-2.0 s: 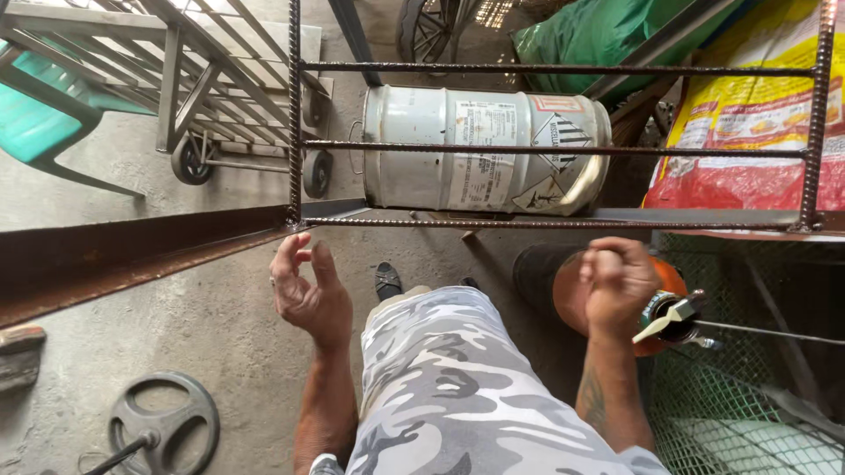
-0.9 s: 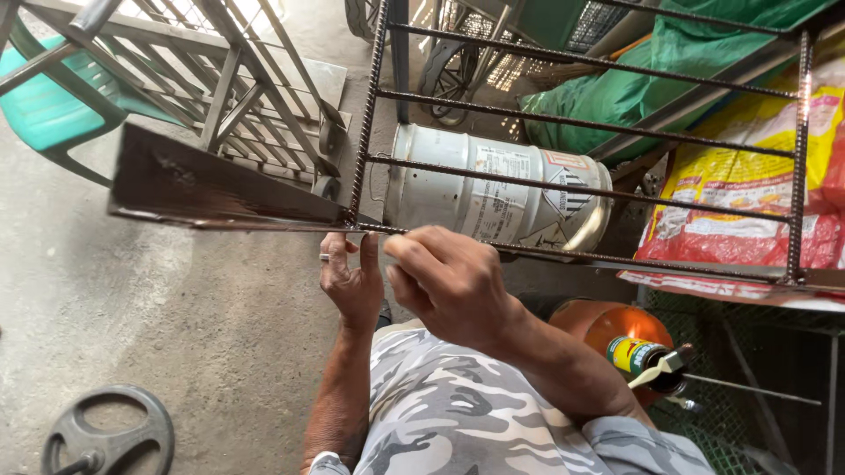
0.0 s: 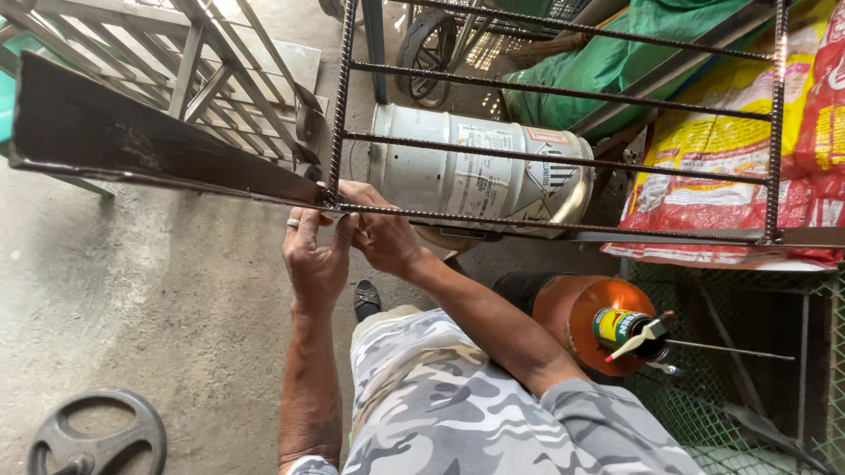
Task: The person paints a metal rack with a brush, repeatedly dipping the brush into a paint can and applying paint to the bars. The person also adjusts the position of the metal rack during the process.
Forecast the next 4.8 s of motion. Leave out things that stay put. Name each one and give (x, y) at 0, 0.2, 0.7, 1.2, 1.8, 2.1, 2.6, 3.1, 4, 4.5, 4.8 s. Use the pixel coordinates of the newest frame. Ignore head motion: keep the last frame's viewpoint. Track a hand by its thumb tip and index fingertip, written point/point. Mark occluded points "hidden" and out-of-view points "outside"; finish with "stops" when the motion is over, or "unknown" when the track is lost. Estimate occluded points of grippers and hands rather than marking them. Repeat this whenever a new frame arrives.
metal rebar rack with attached white drum: (548, 132) (548, 138) (536, 146) (528, 135) (522, 142) (516, 127) (526, 125) (495, 114) (542, 127) (550, 123) (544, 132)
left hand: (356, 213)/(333, 195) (360, 217)/(347, 199) (367, 219)/(350, 197) (378, 234)/(356, 212) (377, 240)/(361, 225) (372, 243)/(355, 219) (376, 249)/(362, 232) (370, 255)/(355, 234) (366, 277)/(357, 230) (354, 87)/(345, 21) (361, 80)/(373, 48)
right hand: (350, 223)/(340, 183) (343, 221)/(333, 192) (342, 221)/(342, 189) (356, 235)/(353, 209) (363, 245)/(360, 238) (353, 244)/(356, 236) (360, 247)/(365, 239) (355, 253)/(375, 260) (359, 259)/(376, 249) (368, 243)/(373, 234) (366, 246)/(372, 238)

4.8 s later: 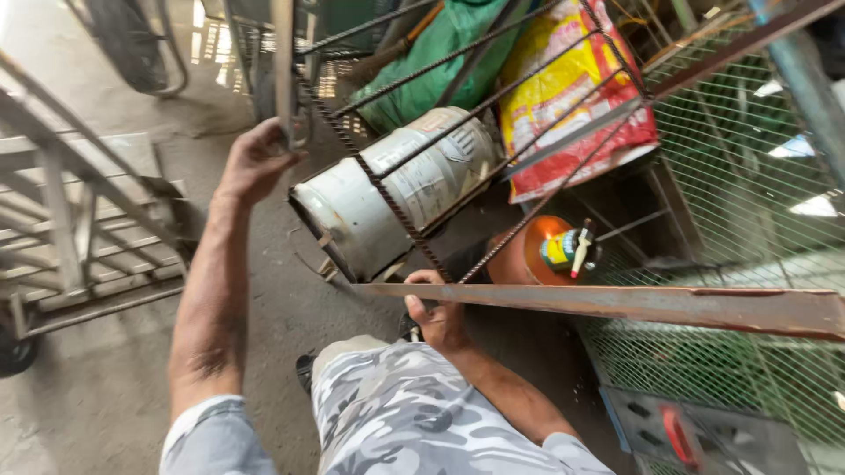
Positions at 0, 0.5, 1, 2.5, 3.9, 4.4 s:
metal rebar rack with attached white drum: (462, 139) (461, 153) (449, 157) (453, 170) (443, 187) (443, 193)
left hand: (304, 161)/(300, 128) (311, 162)/(310, 139) (306, 196)/(302, 169) (469, 339)/(469, 301) (477, 332)/(475, 315) (485, 326)/(484, 308)
right hand: (408, 299)/(408, 290) (416, 299)/(415, 290) (439, 315)/(434, 304) (465, 319)/(467, 306) (429, 312)/(423, 303) (455, 298)/(463, 290)

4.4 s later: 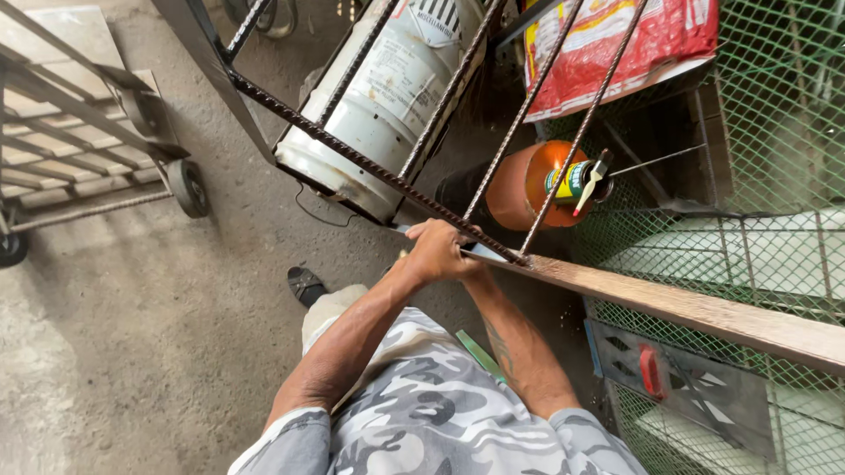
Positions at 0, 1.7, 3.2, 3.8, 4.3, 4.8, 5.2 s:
metal rebar rack with attached white drum: (442, 92) (589, 58) (616, 110) (643, 86) (662, 55) outside outside
left hand: (477, 260)/(479, 239) (477, 258)/(470, 227) (332, 181)/(329, 175) (352, 182)/(349, 182) (350, 183)/(344, 180) (347, 206)/(332, 196) (348, 211)/(322, 198)
right hand: (446, 227)/(456, 217) (450, 218)/(456, 213) (474, 214)/(478, 202) (478, 190)/(480, 182) (472, 182)/(477, 178) (473, 187)/(474, 174) (471, 182)/(471, 167)

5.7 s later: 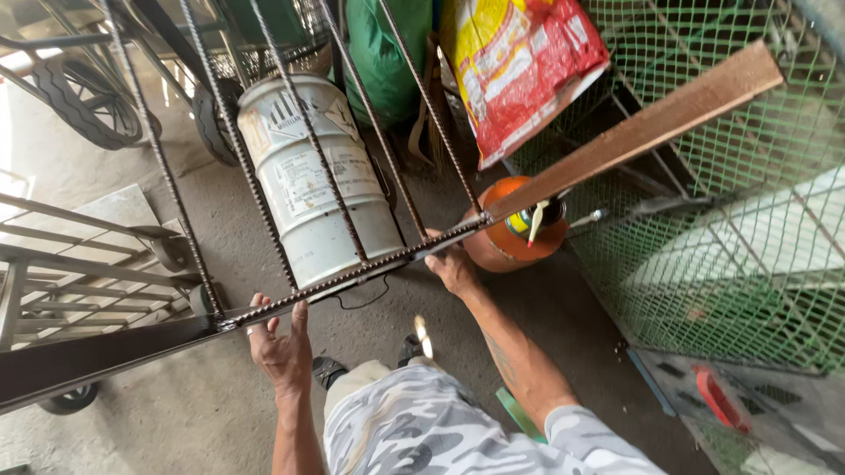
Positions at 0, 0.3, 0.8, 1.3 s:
metal rebar rack with attached white drum: (317, 152) (445, 158) (661, 152) (661, 152)
paint brush with red-tipped cream handle: (537, 219) (537, 219) (537, 219) (554, 209)
left hand: (299, 303)/(257, 294) (308, 295)/(278, 290) (326, 296)/(287, 284) (311, 315)/(248, 316)
right hand: (423, 258)/(426, 232) (434, 256)/(440, 226) (557, 235)/(577, 221) (537, 229)/(560, 211)

